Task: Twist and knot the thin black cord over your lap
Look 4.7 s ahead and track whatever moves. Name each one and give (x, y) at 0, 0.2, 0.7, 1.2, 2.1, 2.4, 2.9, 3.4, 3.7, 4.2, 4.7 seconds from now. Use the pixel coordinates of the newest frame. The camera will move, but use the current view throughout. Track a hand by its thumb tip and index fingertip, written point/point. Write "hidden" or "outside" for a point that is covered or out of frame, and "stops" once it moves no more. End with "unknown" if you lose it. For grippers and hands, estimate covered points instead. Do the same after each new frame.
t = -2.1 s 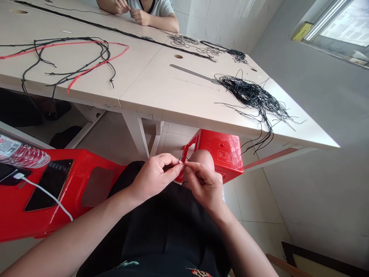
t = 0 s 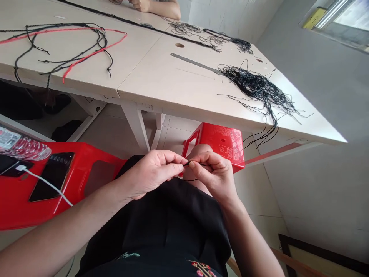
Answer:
thin black cord: (188, 163) (187, 163) (189, 164) (190, 166) (191, 169) (188, 167) (186, 166) (185, 171) (186, 170) (186, 167) (185, 164)
left hand: (185, 168)/(189, 167) (186, 165)/(190, 160) (188, 168)/(193, 165) (186, 169)/(188, 169) (186, 171)/(192, 172) (182, 169)/(187, 166) (181, 167)/(183, 170) (181, 171)/(181, 177) (181, 170)/(179, 176) (184, 173)/(185, 177) (182, 168)/(187, 161)
right hand: (191, 163)/(193, 169) (189, 166)/(193, 172) (192, 165)/(185, 169) (195, 166)/(192, 173) (192, 170)/(190, 177) (193, 169)/(191, 174) (189, 172)/(185, 172) (188, 174)/(185, 178) (192, 172)/(189, 170) (187, 170)/(185, 171) (188, 168)/(187, 162)

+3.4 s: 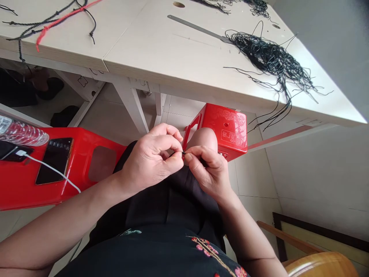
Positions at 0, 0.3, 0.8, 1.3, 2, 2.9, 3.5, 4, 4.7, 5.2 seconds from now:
thin black cord: (184, 153) (185, 152) (185, 149) (183, 146) (185, 153) (185, 158) (185, 151) (191, 107) (171, 29) (172, 36)
left hand: (179, 153)/(180, 159) (179, 152)/(177, 158) (183, 155)/(184, 160) (181, 150)/(186, 142) (180, 153)/(190, 156) (180, 155)/(178, 167) (178, 152)/(182, 147) (173, 101)/(173, 102) (151, 27)/(154, 27) (158, 32)/(163, 32)
right hand: (187, 156)/(183, 160) (192, 155)/(188, 152) (186, 152)/(184, 153) (187, 150)/(186, 144) (188, 153)/(188, 160) (189, 156)/(191, 164) (191, 151)/(190, 154) (205, 111)/(206, 117) (190, 40)/(190, 39) (186, 41)/(186, 43)

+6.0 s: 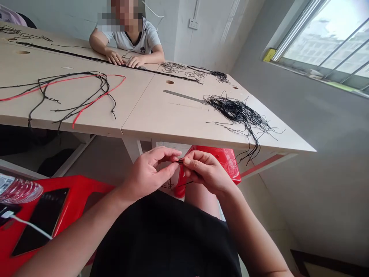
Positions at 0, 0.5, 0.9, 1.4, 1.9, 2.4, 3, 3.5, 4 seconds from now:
thin black cord: (180, 161) (188, 182) (188, 194) (190, 189) (196, 191) (192, 187) (184, 177) (175, 186) (162, 186)
left hand: (176, 164)/(181, 155) (184, 185)/(191, 184) (183, 195)/(184, 197) (189, 195)/(189, 191) (192, 198)/(193, 195) (192, 190)/(193, 189) (183, 183)/(181, 181) (170, 192)/(171, 188) (141, 159)/(148, 158)
right hand: (184, 158)/(188, 168) (192, 180)/(192, 189) (191, 192)/(193, 198) (192, 187)/(192, 194) (200, 191)/(200, 199) (193, 187)/(191, 190) (187, 183)/(180, 183) (180, 190)/(175, 195) (170, 183)/(169, 188)

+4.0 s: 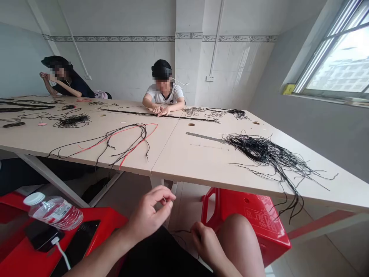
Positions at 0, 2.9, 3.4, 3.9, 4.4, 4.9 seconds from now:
thin black cord: (184, 232) hidden hidden (184, 230) (190, 239) (197, 252)

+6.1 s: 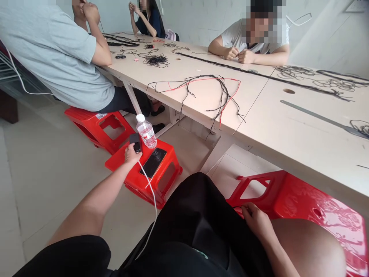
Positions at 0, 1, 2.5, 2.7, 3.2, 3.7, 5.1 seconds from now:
left hand: (141, 153)/(133, 144) (162, 164)/(156, 155) (163, 165)/(154, 153) (162, 164)/(154, 152) (165, 163)/(159, 152) (202, 183)/(201, 185) (364, 17)/outside
right hand: (243, 208)/(242, 211) (242, 208)/(240, 211) (240, 208)/(240, 211) (241, 208)/(240, 212) (240, 207)/(240, 211) (236, 202)/(231, 204) unknown

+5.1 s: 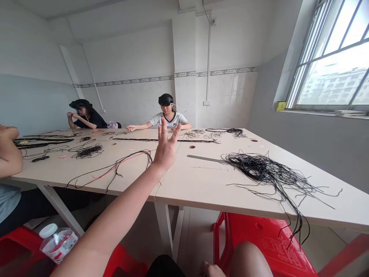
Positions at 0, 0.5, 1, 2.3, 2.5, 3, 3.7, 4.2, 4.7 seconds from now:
left hand: (175, 140)/(181, 126) (170, 141)/(178, 124) (161, 152)/(176, 131) outside outside outside outside outside outside

